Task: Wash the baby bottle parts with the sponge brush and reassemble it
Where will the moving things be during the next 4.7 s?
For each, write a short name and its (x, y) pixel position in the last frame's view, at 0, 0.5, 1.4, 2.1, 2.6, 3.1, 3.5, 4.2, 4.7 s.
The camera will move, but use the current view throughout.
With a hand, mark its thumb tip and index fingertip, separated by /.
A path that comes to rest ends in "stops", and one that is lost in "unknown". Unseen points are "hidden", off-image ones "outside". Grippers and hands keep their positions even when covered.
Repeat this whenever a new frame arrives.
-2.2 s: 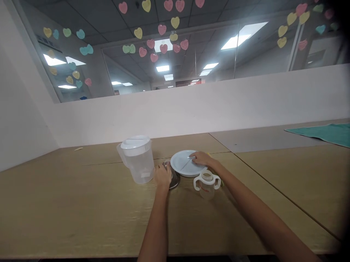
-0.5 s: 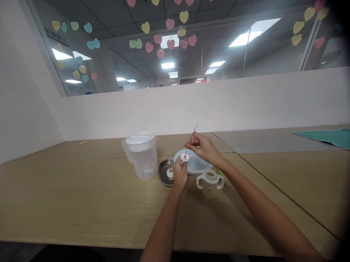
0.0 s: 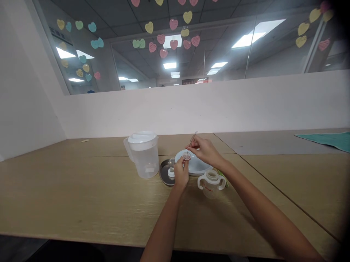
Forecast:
thin wire cleaning brush: (191, 145) (189, 153) hidden hidden hidden (189, 155) (217, 127) (200, 155) (198, 158)
small clear round bottle insert: (186, 157) (188, 161) (190, 167) hidden hidden (189, 164) (190, 162) (188, 162) (188, 159)
left hand: (188, 159)/(191, 157) (190, 162)/(191, 161) (191, 166)/(192, 170) (189, 165)/(193, 165) (186, 163)/(188, 163) (189, 164)/(192, 168) (191, 164)/(193, 165) (188, 164)/(190, 165) (188, 164)/(189, 164)
right hand: (189, 148)/(193, 147) (191, 157)/(188, 154) (185, 148)/(192, 159) (182, 157)/(189, 163) (185, 158)/(186, 160) (188, 148)/(186, 151) (224, 121)/(222, 121) (203, 150)/(202, 146) (189, 162)/(187, 163)

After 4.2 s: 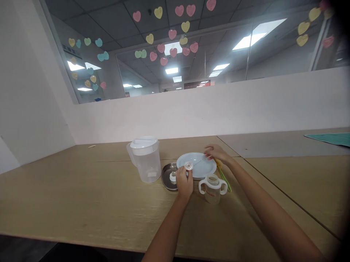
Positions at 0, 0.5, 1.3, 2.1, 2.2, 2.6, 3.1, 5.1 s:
small clear round bottle insert: (189, 166) (189, 163) (198, 151) (204, 163) (206, 168) hidden hidden hidden
white screw collar with nipple: (173, 177) (173, 177) hidden (175, 168) (180, 164) (183, 161) (192, 159) hidden
left hand: (189, 168)/(192, 170) (189, 168)/(191, 168) (175, 174)/(175, 168) (174, 167)/(175, 161) (178, 166)/(180, 161) (183, 167)/(185, 163) (187, 167)/(190, 169) (217, 189)/(206, 169)
right hand: (204, 153)/(203, 149) (189, 166)/(188, 168) (199, 154)/(198, 157) (206, 171)/(208, 167) (212, 177)/(212, 170) (210, 180)/(197, 164) (191, 166)/(183, 159) unknown

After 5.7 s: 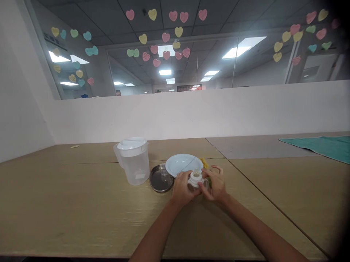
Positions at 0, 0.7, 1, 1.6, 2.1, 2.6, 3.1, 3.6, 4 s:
clear dome bottle cap: (164, 172) (164, 172) (164, 172) (164, 172) (164, 172) (163, 172) (162, 172) (188, 168) (192, 172)
left hand: (201, 188)/(195, 174) (200, 188)/(190, 172) (200, 188)/(190, 170) (200, 188)/(189, 168) (199, 186)/(189, 168) (165, 172)/(167, 163) (164, 173)/(162, 170) (187, 174)/(185, 167) (192, 175)/(192, 165)
right hand: (200, 184)/(199, 172) (197, 181)/(195, 169) (194, 181)/(191, 172) (195, 178)/(194, 172) stops

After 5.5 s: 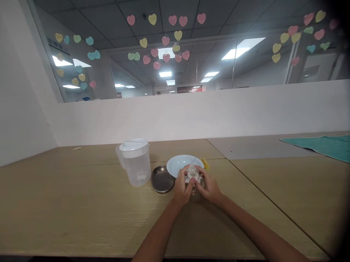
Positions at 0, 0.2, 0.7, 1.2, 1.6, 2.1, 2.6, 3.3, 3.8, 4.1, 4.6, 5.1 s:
clear dome bottle cap: (193, 172) (193, 173) (194, 173) (193, 173) (193, 172) (194, 172) (196, 172) (197, 172) (202, 167) (213, 159) (198, 168) (181, 167)
left hand: (193, 178)/(189, 166) (193, 178)/(190, 167) (192, 180)/(191, 167) (192, 180)/(190, 167) (192, 180)/(188, 173) (193, 180)/(188, 183) (200, 187)/(191, 169) (201, 188)/(194, 177) (201, 188)/(194, 174) stops
right hand: (196, 181)/(194, 167) (196, 181)/(196, 167) (195, 181)/(196, 168) (195, 181)/(195, 168) (196, 181)/(195, 168) (197, 181)/(195, 168) (195, 179)/(195, 166) (197, 176)/(195, 168) (201, 174)/(202, 161) (209, 166)/(215, 155) (203, 170)/(198, 163) (201, 171)/(195, 171)

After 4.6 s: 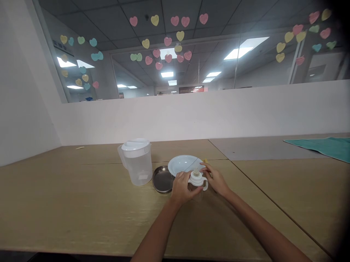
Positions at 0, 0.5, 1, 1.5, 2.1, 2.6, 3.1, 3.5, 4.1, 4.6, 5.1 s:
white screw collar with nipple: (196, 177) (196, 177) (196, 176) (197, 175) (196, 172) (195, 172) (204, 152) (201, 151) (188, 163) (185, 162) (186, 159)
clear dome bottle cap: (200, 168) (180, 168) stops
left hand: (202, 188)/(196, 173) (202, 188)/(196, 173) (200, 186)/(197, 172) (199, 188)/(194, 168) (200, 188)/(192, 166) (200, 188)/(190, 165) (202, 188)/(189, 165) (202, 189)/(190, 166) (204, 190)/(192, 167) stops
right hand: (205, 170)/(200, 164) (202, 171)/(197, 171) (199, 176)/(196, 168) (201, 178)/(198, 165) (200, 174)/(198, 167) (198, 179)/(199, 168) (204, 160)/(209, 151) (199, 154)/(206, 150) (191, 167)/(187, 162) (185, 166)/(182, 159) (187, 163)/(190, 162)

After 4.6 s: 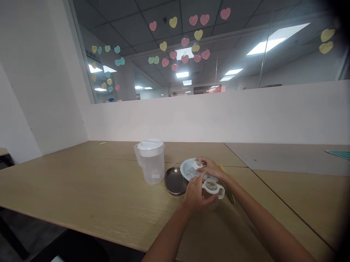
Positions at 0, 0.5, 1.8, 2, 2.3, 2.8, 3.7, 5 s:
clear plastic pitcher with white lid: (152, 162) (152, 162) (155, 157) (156, 157) (155, 156) (150, 158) (171, 157) (153, 153)
white screw collar with nipple: (199, 164) (200, 162) (207, 170) (206, 171) stops
left hand: (218, 197)/(206, 172) (218, 197)/(207, 172) (162, 164)/(143, 163) (165, 162)/(143, 161) (164, 160)/(144, 157) (160, 162)/(138, 159) (171, 169)/(165, 156) (164, 163)/(140, 159)
right hand: (198, 169)/(195, 162) (201, 166)/(204, 165) (212, 172)/(205, 167) (211, 172)/(203, 167) (209, 170)/(204, 171) (213, 166)/(209, 166) (214, 175)/(213, 183) (212, 177)/(217, 187)

